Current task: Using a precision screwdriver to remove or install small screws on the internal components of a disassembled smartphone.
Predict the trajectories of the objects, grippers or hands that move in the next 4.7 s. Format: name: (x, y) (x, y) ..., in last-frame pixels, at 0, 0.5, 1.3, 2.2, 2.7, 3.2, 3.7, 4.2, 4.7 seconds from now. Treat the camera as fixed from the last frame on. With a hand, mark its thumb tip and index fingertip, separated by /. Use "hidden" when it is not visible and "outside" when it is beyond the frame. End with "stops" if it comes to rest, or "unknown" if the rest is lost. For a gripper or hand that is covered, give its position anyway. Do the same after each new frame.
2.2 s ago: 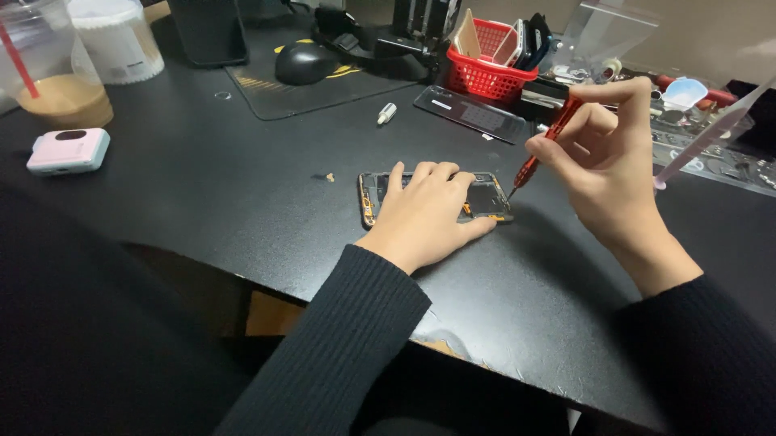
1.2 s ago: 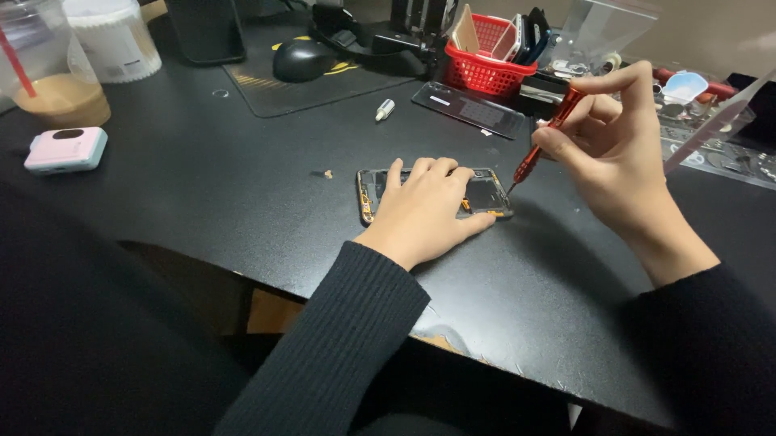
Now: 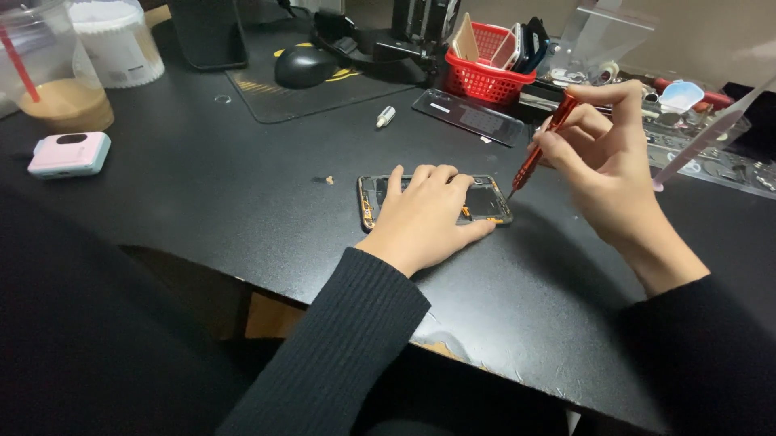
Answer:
red precision screwdriver: (542, 145) (540, 146) (538, 146) (537, 147) (540, 144) (535, 147) (535, 145) (526, 146) (537, 147)
right hand: (543, 138)/(575, 105) (543, 141)/(574, 106) (543, 144)/(569, 104) (536, 148)/(567, 107) (524, 147)/(573, 100) (527, 149)/(562, 103) (526, 150)/(562, 100) (518, 153)/(546, 104) (521, 147)/(567, 104)

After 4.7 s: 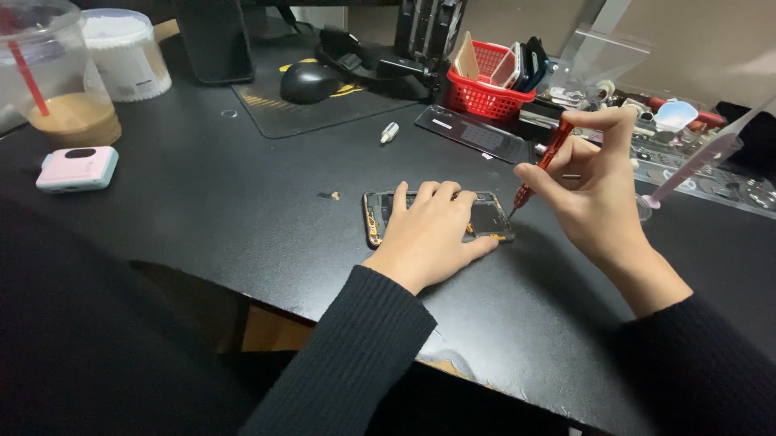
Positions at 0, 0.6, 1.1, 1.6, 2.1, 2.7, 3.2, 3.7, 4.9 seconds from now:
red precision screwdriver: (540, 168) (543, 169) (543, 166) (695, 151) (683, 150) (678, 149) (680, 152) (606, 136) (578, 144)
disassembled smartphone: (438, 219) (439, 219) (438, 217) (467, 221) (469, 230) (473, 226) (471, 220) (465, 216) (465, 216)
left hand: (497, 240)/(472, 203) (499, 240)/(472, 207) (492, 237)/(484, 198) (486, 232)/(494, 264) (529, 260)/(505, 236) (500, 266)/(512, 208) (502, 251)/(482, 186) (532, 206)/(500, 184) (516, 204)/(500, 208)
right hand: (523, 168)/(568, 128) (543, 180)/(577, 129) (538, 176)/(573, 121) (699, 131)/(692, 117) (677, 141)/(688, 149) (671, 143)/(685, 149) (685, 133)/(691, 146) (618, 118)/(673, 101) (589, 124)/(641, 107)

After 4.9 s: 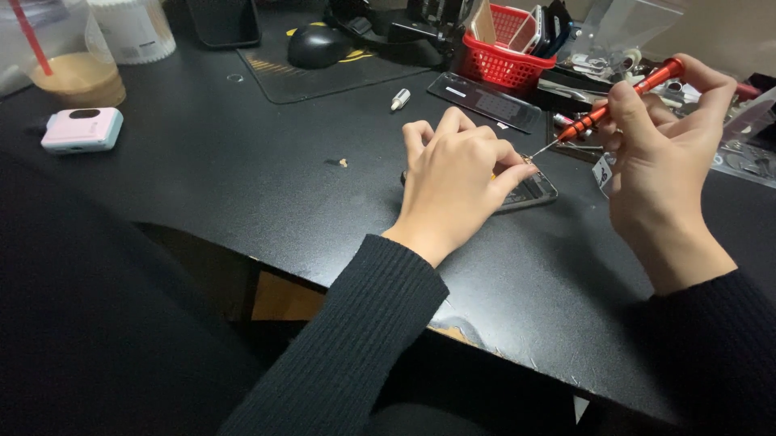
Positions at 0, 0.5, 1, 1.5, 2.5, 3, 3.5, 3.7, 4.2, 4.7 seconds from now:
red precision screwdriver: (605, 110) (622, 105) (611, 126) (607, 135) (601, 131) (598, 122) (595, 122) (587, 124) (569, 117) (580, 119)
left hand: (536, 173)/(517, 178) (530, 175)/(512, 182) (499, 186)/(489, 190) (491, 178)/(481, 192) (491, 178)/(482, 192) (492, 177)/(483, 193) (491, 176)/(481, 192) (489, 178)/(478, 189) (488, 178)/(481, 192) (483, 188)/(488, 191)
right hand: (619, 87)/(678, 68) (635, 81)/(694, 73) (620, 105)/(683, 106) (617, 116)/(673, 108) (599, 115)/(656, 104) (593, 113)/(646, 91) (588, 115)/(643, 94) (581, 115)/(633, 89) (561, 112)/(608, 74) (567, 109)/(629, 76)

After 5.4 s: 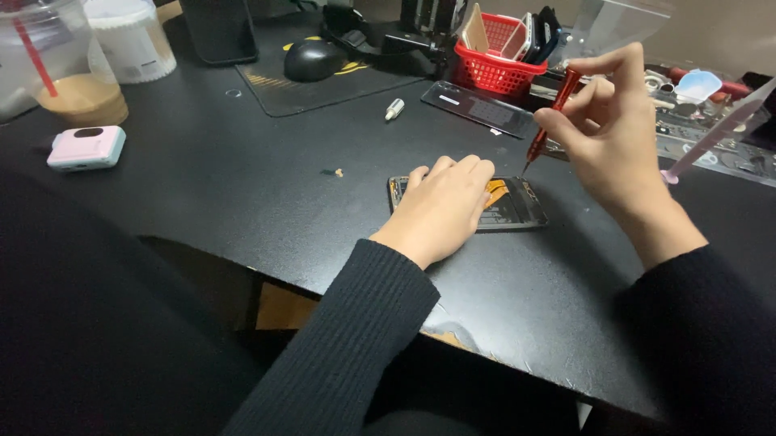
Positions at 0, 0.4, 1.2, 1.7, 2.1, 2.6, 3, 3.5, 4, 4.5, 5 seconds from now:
red precision screwdriver: (549, 121) (548, 115) (552, 122) (523, 126) (517, 129) (516, 124) stops
disassembled smartphone: (467, 203) (465, 203) (464, 203) (416, 201) stops
left hand: (486, 197)/(483, 193) (486, 198)/(482, 195) (484, 194)/(480, 195) (458, 171)/(448, 178) (465, 189)/(464, 180) stops
right hand: (540, 112)/(577, 76) (539, 104)/(575, 73) (535, 105)/(584, 80) (533, 118)/(561, 84) (509, 119)/(548, 84) (523, 116)/(547, 80) (502, 112)/(540, 74) (506, 115)/(541, 78) (497, 111)/(537, 74) (502, 114)/(527, 74) (494, 113)/(532, 71)

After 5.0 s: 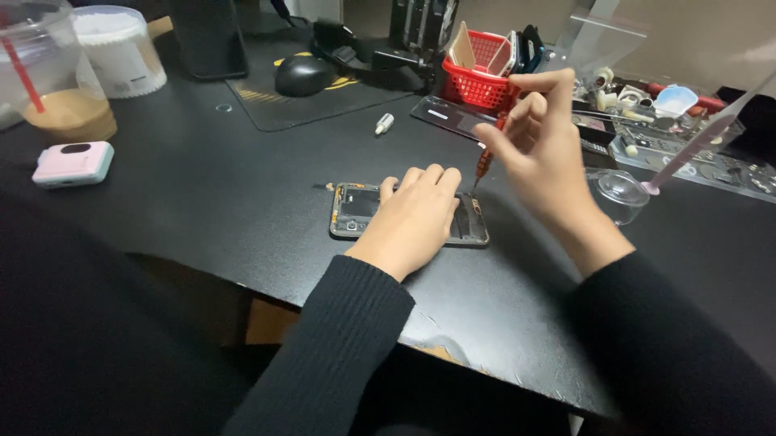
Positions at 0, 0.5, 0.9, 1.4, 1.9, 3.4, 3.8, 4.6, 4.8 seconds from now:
right hand: (479, 128)/(515, 89) (504, 132)/(525, 95) (483, 130)/(523, 95) (495, 130)/(516, 96) (480, 128)/(520, 94) (497, 131)/(517, 95) (486, 134)/(513, 96) (492, 133)/(522, 99) (483, 131)/(524, 95)

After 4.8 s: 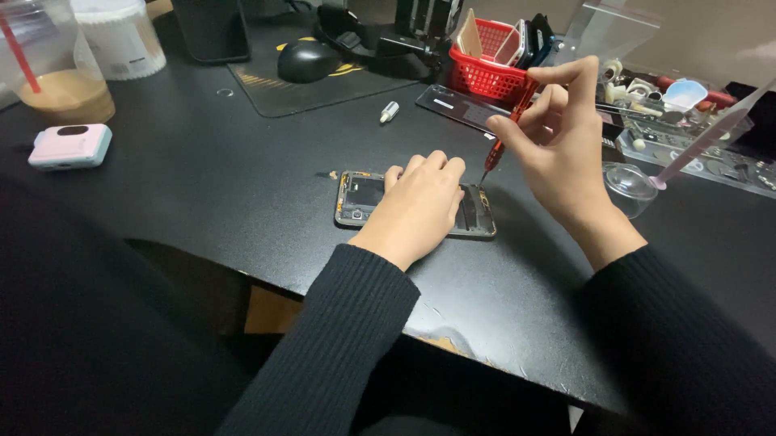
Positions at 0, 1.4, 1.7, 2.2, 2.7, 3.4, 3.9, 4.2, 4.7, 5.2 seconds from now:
red precision screwdriver: (507, 131) (505, 130) (508, 132) (522, 130) (546, 114) (548, 113) (544, 114) (537, 110) (531, 117) (523, 125)
left hand: (458, 190)/(457, 186) (458, 190)/(457, 187) (460, 190)/(458, 185) (458, 189)/(456, 189) (472, 174)/(460, 174) (477, 171)/(463, 175) (477, 173)/(462, 176) (473, 175)/(461, 181) (476, 178)/(465, 187) (446, 193)/(481, 197)
right hand: (492, 120)/(537, 82) (498, 122)/(530, 84) (499, 122)/(537, 85) (512, 115)/(556, 83) (556, 88)/(607, 80) (562, 83)/(609, 78) (552, 89)/(605, 78) (539, 91)/(595, 70) (527, 96)/(587, 71) (516, 108)/(568, 77)

